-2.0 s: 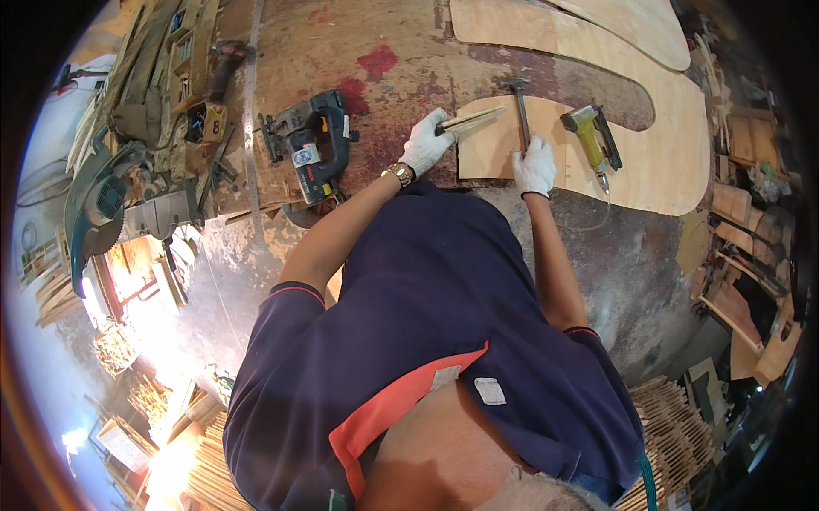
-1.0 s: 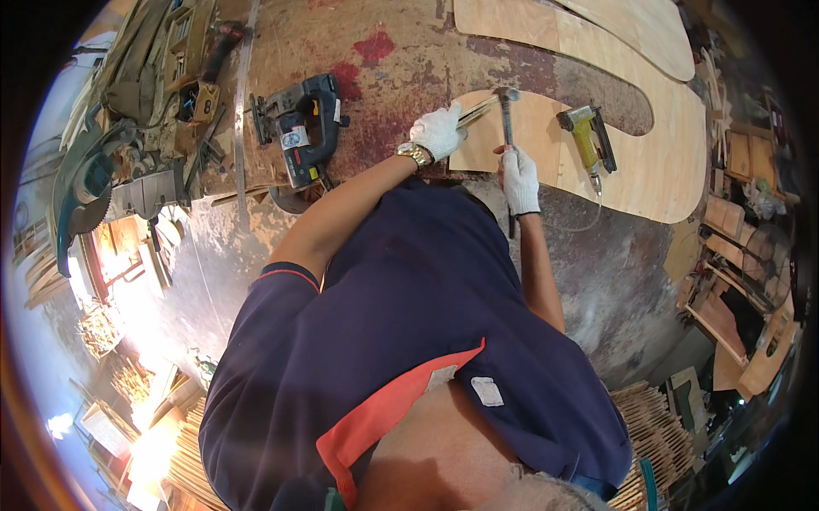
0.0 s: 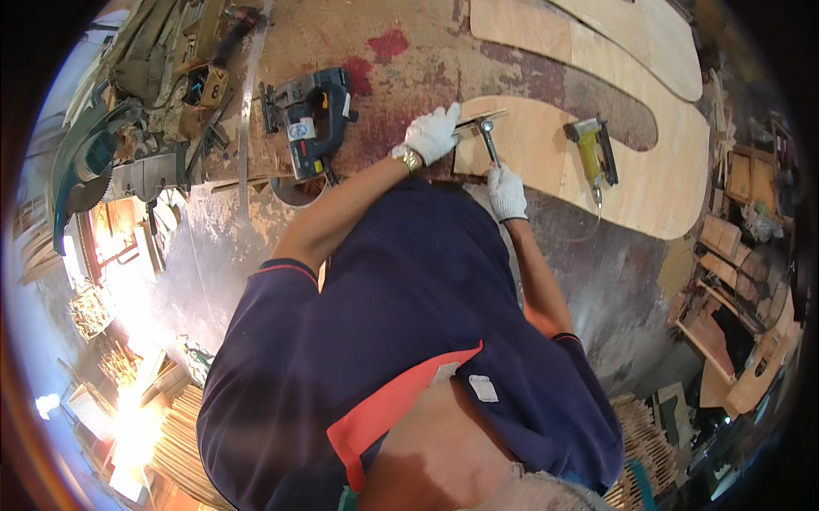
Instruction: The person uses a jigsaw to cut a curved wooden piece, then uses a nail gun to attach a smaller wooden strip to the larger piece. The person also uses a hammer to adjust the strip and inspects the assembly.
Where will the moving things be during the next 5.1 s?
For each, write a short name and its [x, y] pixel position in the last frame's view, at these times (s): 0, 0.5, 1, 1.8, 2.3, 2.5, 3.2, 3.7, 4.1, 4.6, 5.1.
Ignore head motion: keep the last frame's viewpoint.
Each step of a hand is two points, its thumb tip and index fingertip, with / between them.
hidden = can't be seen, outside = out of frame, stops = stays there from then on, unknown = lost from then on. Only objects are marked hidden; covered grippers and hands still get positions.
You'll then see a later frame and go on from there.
claw hammer with dark metal handle: [494, 156] [497, 145] [483, 160] [469, 138] [503, 105] [502, 93] [479, 74] [555, 129] [558, 190] [526, 206] [530, 203]
small half-moon plywood piece: [480, 121] [469, 119] [468, 121] [477, 115] [470, 109] [470, 114] [468, 99] [479, 75] [487, 59] [488, 61] [504, 143]
small half-moon plywood piece with pale strip: [477, 116] [466, 111] [467, 106] [458, 89] [461, 81] [460, 71] [431, 73] [395, 93] [404, 102] stops
left hand: [463, 130]/[454, 112] [458, 130]/[446, 119] [453, 134]/[443, 125] [457, 140]/[433, 147] [455, 124]/[446, 127] [457, 113]/[462, 117] [459, 100]/[453, 85] [395, 82]/[396, 83] [443, 108]/[432, 81] [464, 58]/[469, 37] [478, 148]/[480, 126]
right hand: [495, 159]/[497, 168] [493, 148]/[495, 165] [477, 155]/[476, 175] [465, 139]/[460, 148] [479, 103]/[481, 109] [478, 91]/[481, 96] [451, 96]/[461, 90] [529, 133]/[540, 127] [546, 187]/[547, 187] [520, 214]/[525, 208] [525, 213]/[530, 203]

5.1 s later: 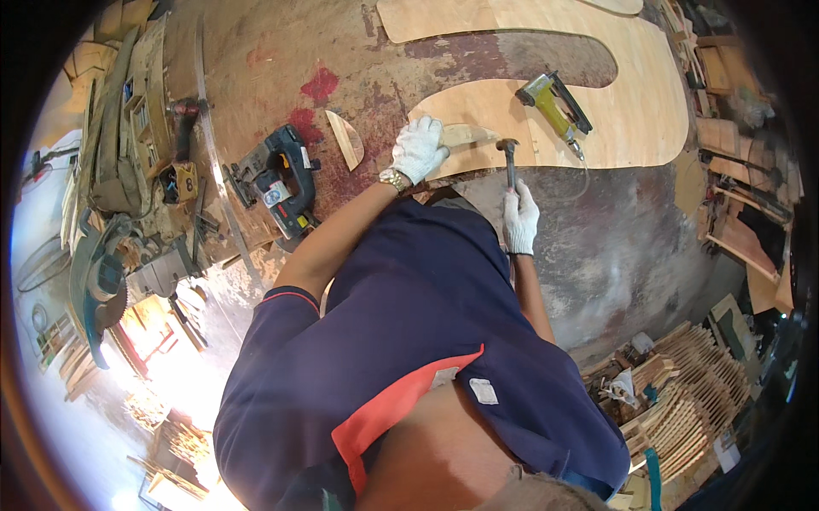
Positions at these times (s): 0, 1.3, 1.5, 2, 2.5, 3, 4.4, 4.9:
claw hammer with dark metal handle: [512, 181] [488, 162] [484, 153] [481, 158] [469, 155] [472, 149] [222, 244] [222, 244]
small half-moon plywood piece: [463, 134] [460, 138] [458, 137] [459, 138] [460, 135] [461, 132] [430, 146] [458, 159]
left hand: [443, 147]/[436, 125] [443, 149]/[438, 132] [441, 150]/[436, 133] [441, 148]/[436, 132] [439, 148]/[436, 132] [444, 149]/[437, 130] [376, 131]/[373, 119] [409, 122]/[403, 115]
right hand: [510, 193]/[512, 181] [488, 172]/[494, 152] [484, 168]/[488, 146] [480, 174]/[480, 150] [472, 173]/[472, 150] [476, 162]/[476, 148] [446, 130]/[428, 138] [466, 160]/[459, 150]

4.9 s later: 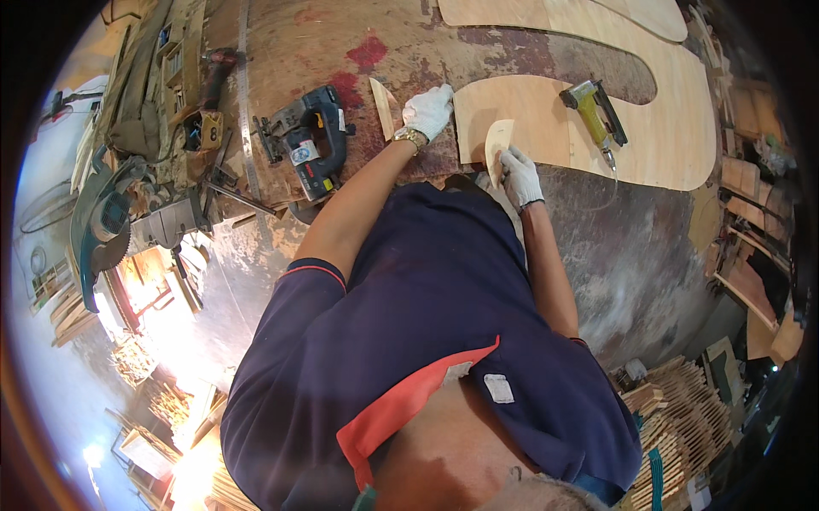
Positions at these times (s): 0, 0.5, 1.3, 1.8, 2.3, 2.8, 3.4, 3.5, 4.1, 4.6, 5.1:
small half-moon plywood piece: [496, 148] [440, 131] [448, 129] stops
left hand: [450, 105]/[445, 97] [433, 149]/[424, 121] [444, 153]/[439, 117] [444, 150]/[438, 116] [442, 116]/[432, 107] [439, 166]/[441, 150] [441, 161]/[441, 134] [441, 159]/[441, 134] [443, 161]/[439, 126] [443, 159]/[439, 128] [444, 160]/[439, 136]
right hand: [503, 151]/[496, 140] [459, 145]/[465, 125] [466, 167]/[466, 147] [466, 164]/[466, 147] [469, 165]/[470, 145] [468, 169]/[475, 146] [465, 167]/[464, 145] stops

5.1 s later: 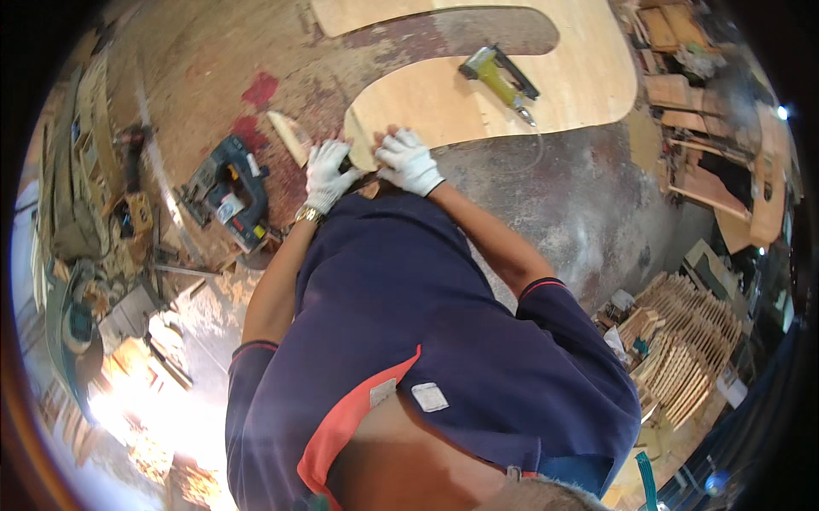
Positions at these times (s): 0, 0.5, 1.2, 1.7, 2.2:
left hand: [362, 170]/[350, 148] [353, 167]/[349, 151] [356, 146]/[342, 133] stops

